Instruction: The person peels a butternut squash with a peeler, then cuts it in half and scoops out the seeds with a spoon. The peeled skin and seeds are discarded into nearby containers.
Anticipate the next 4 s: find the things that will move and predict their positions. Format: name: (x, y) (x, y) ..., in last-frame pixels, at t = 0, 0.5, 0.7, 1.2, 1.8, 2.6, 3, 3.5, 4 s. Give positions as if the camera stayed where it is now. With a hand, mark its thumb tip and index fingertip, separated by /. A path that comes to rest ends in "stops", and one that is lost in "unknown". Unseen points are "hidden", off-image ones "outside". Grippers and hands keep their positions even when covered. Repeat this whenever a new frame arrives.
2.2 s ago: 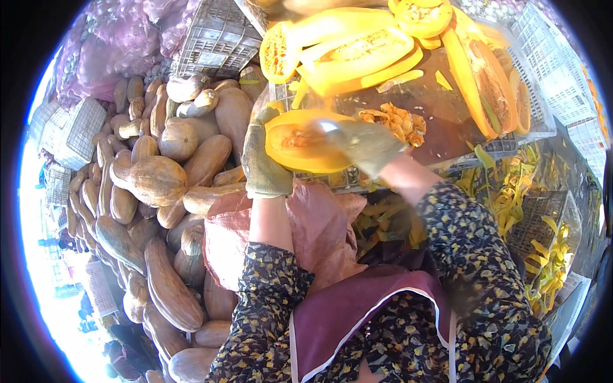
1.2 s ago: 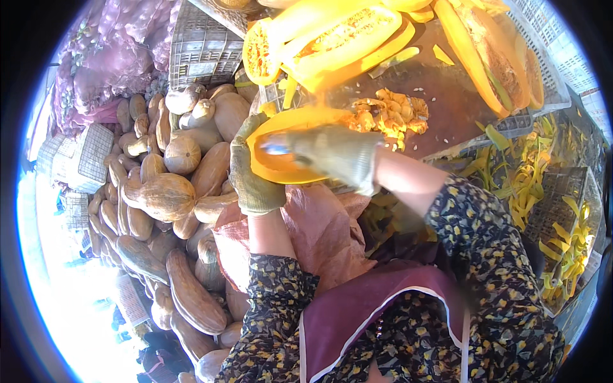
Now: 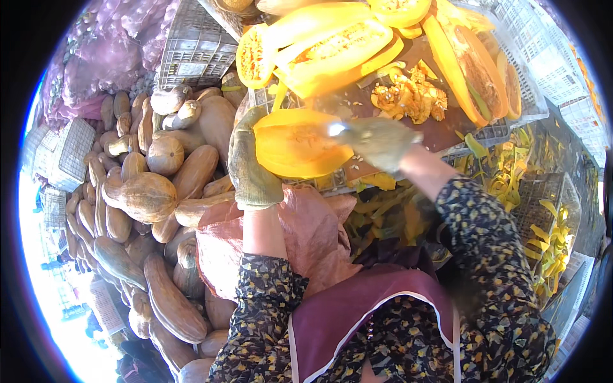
metal spoon: (337, 129) (293, 157) (353, 142) (319, 153) (384, 120) hidden hidden (504, 96) hidden
small peeled squash half: (302, 144) (302, 146) (306, 146) (305, 144) (292, 151) (556, 150) hidden hidden hidden
long peeled squash half: (468, 69) (468, 69) (468, 69) (468, 69) (468, 69) (468, 69) (468, 69) (464, 66) (474, 95)
left hand: (237, 130)/(258, 110) (250, 134)/(263, 112) (251, 138)/(266, 112) (249, 133)/(263, 111) (249, 157)/(248, 138) (379, 146)/(377, 124) (376, 140)/(378, 121) (334, 126)/(334, 112) (429, 72)/(439, 84)
right hand: (343, 135)/(350, 125) (325, 163)/(302, 149) (361, 156)/(335, 147) (347, 142)/(346, 136) (386, 133)/(386, 128) (555, 164)/(548, 158) (569, 95)/(564, 88) (487, 101)/(495, 108) (503, 149)/(497, 134)

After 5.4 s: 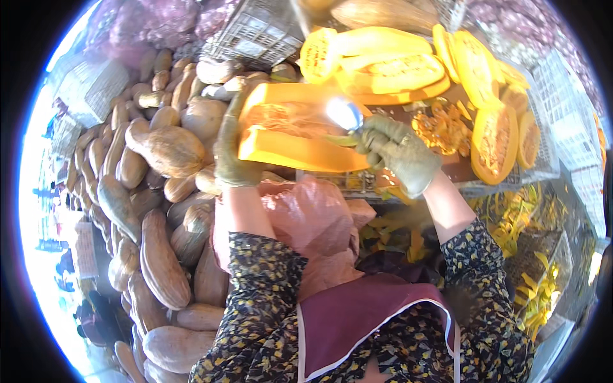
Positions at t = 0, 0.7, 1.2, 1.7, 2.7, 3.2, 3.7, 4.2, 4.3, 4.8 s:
metal spoon: (346, 115) (353, 145) (360, 144) (340, 125) (330, 92) (374, 108) (368, 126) (379, 108) (411, 127) (370, 154)
long peeled squash half: (302, 127) (316, 135) (323, 136) (325, 127) (330, 112) (333, 109) (326, 121) (326, 130) (319, 134) (335, 177)
left hand: (254, 121)/(246, 92) (244, 113)/(262, 92) (254, 104)/(274, 86) (268, 97)/(281, 77) (273, 84)/(282, 64) (286, 88)/(284, 62) (275, 103)/(279, 71) (255, 105)/(278, 78) (226, 108)/(269, 83) (286, 156)/(316, 156)
right hand: (364, 135)/(353, 132) (360, 154)/(351, 144) (352, 150)/(365, 150) (350, 145)/(346, 135) (364, 129)/(353, 108) (365, 113)/(364, 110) (363, 130)/(366, 124) (388, 141)/(389, 137) (398, 148)/(394, 151) (354, 165)/(359, 149)

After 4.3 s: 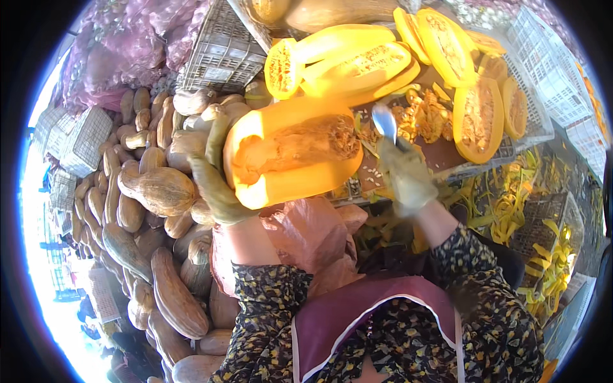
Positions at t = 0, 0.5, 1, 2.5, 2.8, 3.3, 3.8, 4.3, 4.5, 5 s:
metal spoon: (385, 124) (351, 159) (263, 67) (373, 141) (376, 129) (337, 181) (259, 136) (262, 130) (301, 130) (276, 125)
long peeled squash half: (293, 151) (320, 191) (263, 125) (292, 144) (290, 143) (291, 146) (287, 144) (296, 139) (293, 143) (297, 140)
left hand: (193, 153)/(230, 116) (265, 181)/(297, 173) (241, 145)/(227, 129) (195, 146)/(218, 124) (195, 145)/(220, 124) (193, 140)/(227, 114) (189, 148)/(236, 112) (199, 135)/(238, 106) (202, 135)/(234, 106) (209, 130)/(236, 105)
right hand: (376, 149)/(374, 152) (336, 174)/(340, 155) (280, 115)/(288, 75) (381, 148)/(386, 147) (392, 140)/(392, 138) (367, 177)/(363, 181) (280, 150)/(283, 144) (283, 145)/(286, 138) (296, 141)/(296, 134) (303, 143)/(304, 138)

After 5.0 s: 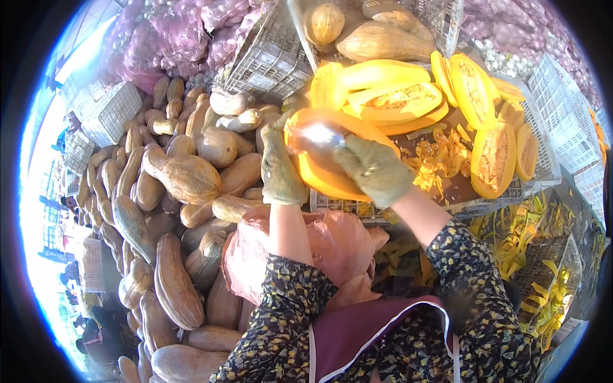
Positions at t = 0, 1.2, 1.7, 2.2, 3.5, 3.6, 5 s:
metal spoon: (324, 137) (312, 143) (362, 160) (367, 176) (304, 190) (304, 191) (360, 166)
long peeled squash half: (340, 153) (344, 156) (341, 158) (344, 160) hidden hidden (364, 156)
left hand: (264, 127)/(291, 111) (256, 135)/(291, 117) (249, 138)/(288, 116) (249, 148)/(291, 118) unknown
right hand: (346, 157)/(345, 154) (339, 162)/(335, 154) (362, 165)/(359, 161) (367, 174)/(347, 165) (341, 191)/(336, 193) (336, 190)/(327, 191) (386, 183)/(380, 180)

